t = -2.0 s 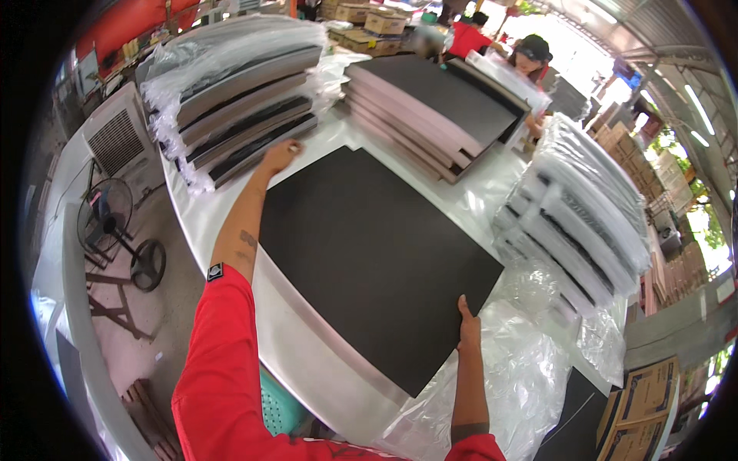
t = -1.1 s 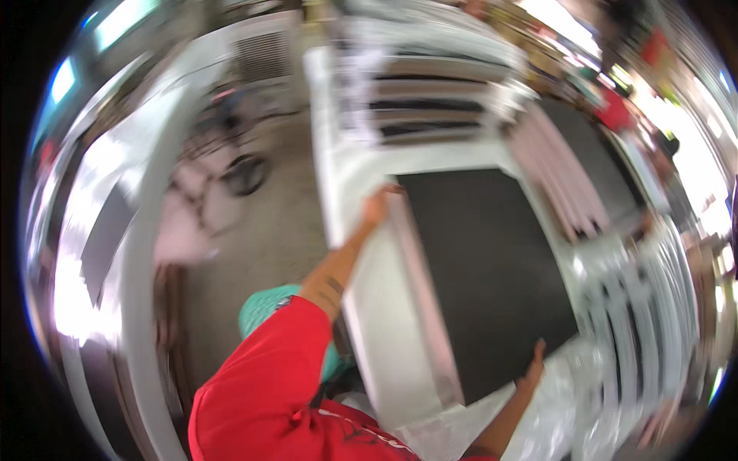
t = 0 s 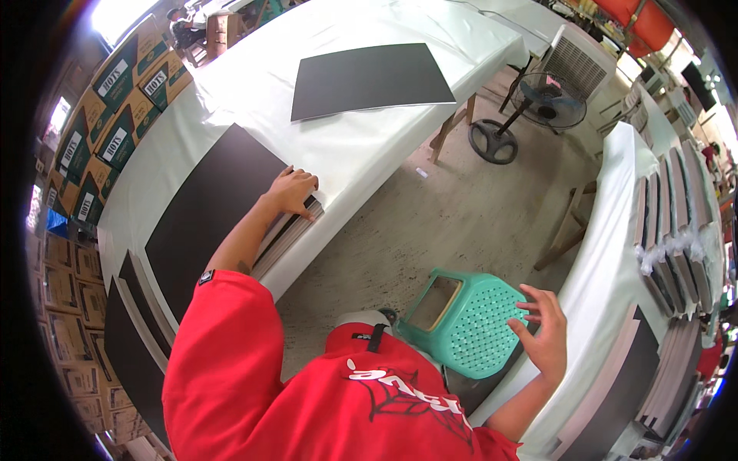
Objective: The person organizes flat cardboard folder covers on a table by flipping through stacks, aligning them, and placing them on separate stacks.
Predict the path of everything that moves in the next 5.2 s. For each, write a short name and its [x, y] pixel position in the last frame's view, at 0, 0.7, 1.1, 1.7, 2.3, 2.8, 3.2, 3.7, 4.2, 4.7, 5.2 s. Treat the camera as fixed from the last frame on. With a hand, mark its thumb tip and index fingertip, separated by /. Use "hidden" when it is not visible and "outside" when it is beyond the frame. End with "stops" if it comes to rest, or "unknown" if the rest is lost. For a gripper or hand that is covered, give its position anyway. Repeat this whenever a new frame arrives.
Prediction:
thick stack of black cardboard covers: [217, 225] [227, 205] [228, 206] [226, 203] [239, 265] [284, 286] [301, 286] [516, 354] outside outside outside
left hand: [309, 219]/[313, 188] [309, 212]/[310, 194] [309, 212]/[315, 197] [323, 199]/[311, 196] [367, 327]/[347, 322] [179, 325]/[189, 322] [211, 273]/[226, 270] [366, 255]/[393, 262] [602, 339]/[605, 339] [617, 386]/[617, 386] outside
right hand: [511, 320]/[529, 290] [466, 312]/[482, 289] [458, 316]/[474, 294] [473, 329]/[489, 310] [321, 216]/[327, 242] [327, 257]/[349, 249] [339, 254]/[356, 245] [544, 451]/[574, 431] outside outside outside

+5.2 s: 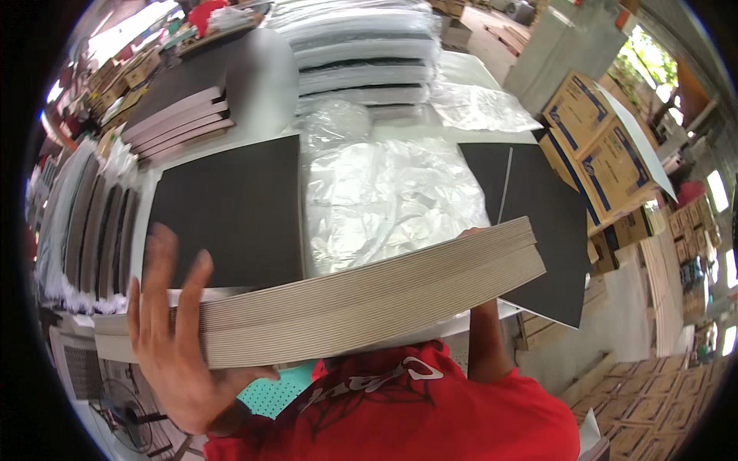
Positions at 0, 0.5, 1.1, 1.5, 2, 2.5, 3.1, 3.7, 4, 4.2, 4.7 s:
thick stack of black cardboard covers: [340, 311] [394, 281] [405, 279] [399, 279] [401, 272] [339, 277] [381, 256] [382, 254] [372, 252] [336, 269] [310, 273]
left hand: [220, 371]/[153, 289] [253, 345]/[194, 278] [242, 350]/[181, 278] [237, 350]/[174, 273] [247, 341]/[187, 269] [259, 345]/[194, 277] [243, 328]/[188, 254] [247, 327]/[189, 254] [245, 331]/[188, 261] [255, 335]/[196, 271] [258, 333]/[194, 274]
right hand: [450, 275]/[466, 243] [483, 276]/[506, 267] [495, 290]/[508, 281] [495, 287]/[508, 283] [503, 289]/[510, 277] [497, 296]/[527, 256] [479, 293]/[515, 240] [483, 291]/[515, 239] [477, 290]/[510, 244] [499, 294]/[528, 264] [511, 299]/[527, 267]

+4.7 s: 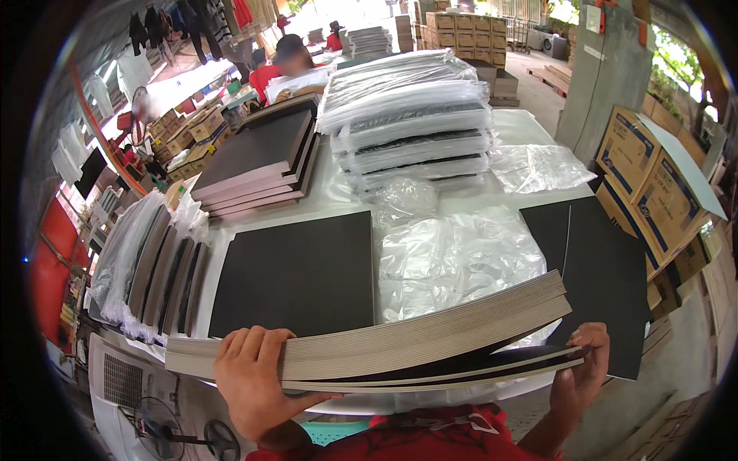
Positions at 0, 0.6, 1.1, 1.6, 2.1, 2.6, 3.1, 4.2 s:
thick stack of black cardboard covers: [392, 352] [455, 344] [458, 344] [456, 343] [456, 341] [457, 341] [456, 340] [412, 356]
left hand: [338, 393]/[287, 342] [331, 390]/[288, 331] [329, 392]/[283, 334] [329, 391]/[282, 332] [327, 389]/[281, 330] [324, 389]/[279, 328] [326, 388]/[281, 328] [340, 394]/[286, 346]
right hand: [559, 372]/[579, 340] [538, 379]/[584, 322] [533, 377]/[572, 319] [534, 372]/[572, 323] [534, 367]/[568, 336] [539, 361]/[574, 325] [537, 360]/[571, 310] [550, 388]/[580, 336]

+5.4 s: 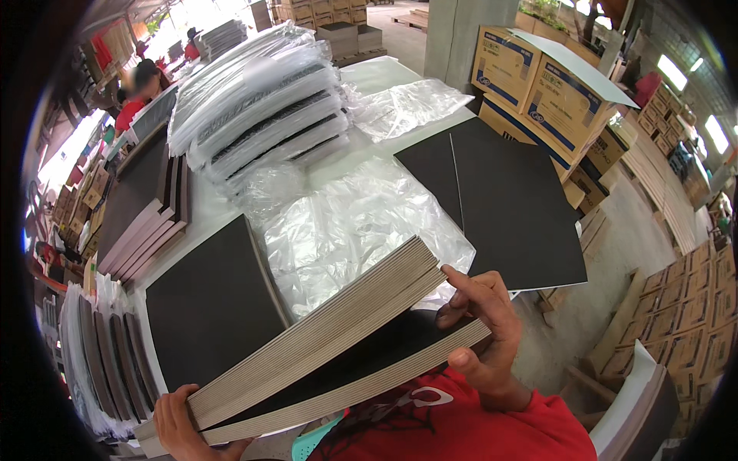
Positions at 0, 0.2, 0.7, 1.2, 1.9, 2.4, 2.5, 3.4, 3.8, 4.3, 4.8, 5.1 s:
thick stack of black cardboard covers: [329, 352] [332, 350] [336, 351] [339, 350] [338, 351] [338, 354] [340, 356] [343, 359] [343, 358] [343, 360] stops
right hand: [438, 360]/[451, 273] [438, 363]/[453, 275] [435, 355]/[461, 287] [434, 357]/[466, 290] [433, 360]/[453, 274] [427, 357]/[461, 300] [429, 361]/[462, 308] [433, 374]/[457, 271] [431, 365]/[461, 279] [429, 359]/[462, 282] [428, 361]/[454, 266] [434, 361]/[461, 280]

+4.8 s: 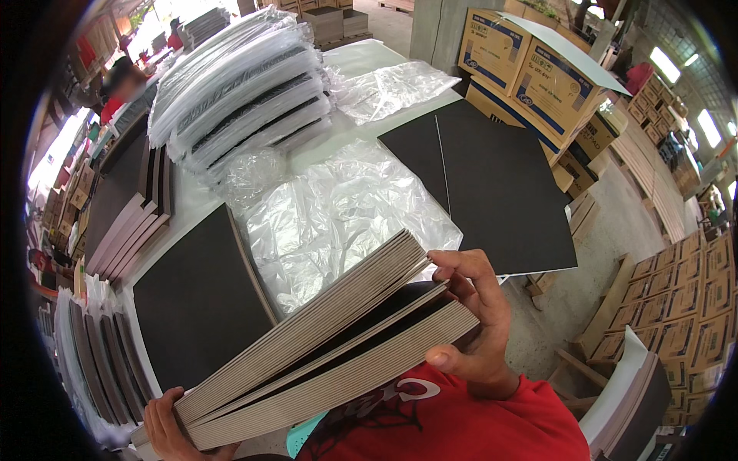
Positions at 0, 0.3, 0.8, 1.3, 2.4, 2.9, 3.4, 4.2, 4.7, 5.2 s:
thick stack of black cardboard covers: [323, 357] [322, 360] [321, 363] [326, 370] [326, 369] [325, 369] [328, 372] [335, 410] [314, 421] [274, 427]
thin stack of black cardboard covers: hidden hidden hidden hidden hidden hidden hidden [279, 327] [467, 105] [454, 181]
left hand: [242, 431]/[175, 391] [244, 431]/[175, 389] [239, 427]/[172, 385] [243, 431]/[174, 387] [241, 428]/[172, 386] [242, 427]/[173, 386] [241, 432]/[174, 388] outside/[215, 442] outside/[235, 450] [258, 454]/[214, 435]
right hand: [413, 357]/[439, 253] [419, 357]/[447, 268] [414, 359]/[446, 284] [404, 395]/[437, 248] [396, 380]/[439, 248] [397, 377]/[430, 251] [447, 382]/[438, 278] [346, 271]/[342, 239] [615, 185]/[605, 180] [517, 233]/[510, 204]

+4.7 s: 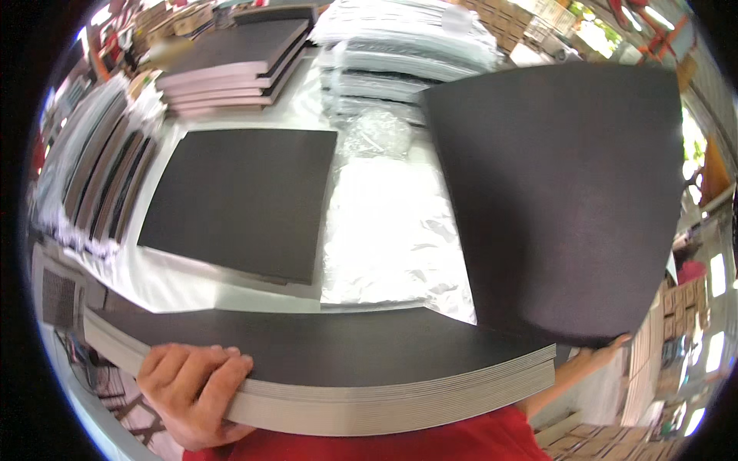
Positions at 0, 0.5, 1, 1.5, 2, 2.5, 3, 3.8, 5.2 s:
thick stack of black cardboard covers: [329, 380] [291, 369] [284, 303] [201, 180] [206, 198] [210, 200] [210, 200] hidden hidden
thin stack of black cardboard covers: [559, 202] [511, 251] [511, 251] [511, 251] [511, 251] [511, 251] [511, 251] [511, 251] hidden
left hand: [281, 408]/[232, 373] [260, 389]/[229, 348] [196, 319]/[193, 312] [115, 185]/[111, 199] [131, 201]/[124, 205] [328, 301]/[325, 293] [480, 400]/[475, 389] [566, 365]/[560, 362] [649, 336]/[648, 336]
right hand: [628, 329]/[621, 323] [559, 319]/[560, 296] [452, 304]/[459, 284] [278, 162]/[294, 182] [263, 169]/[289, 193] [401, 256]/[417, 259] [556, 408]/[548, 403] [584, 430]/[579, 434] [613, 402]/[608, 403]

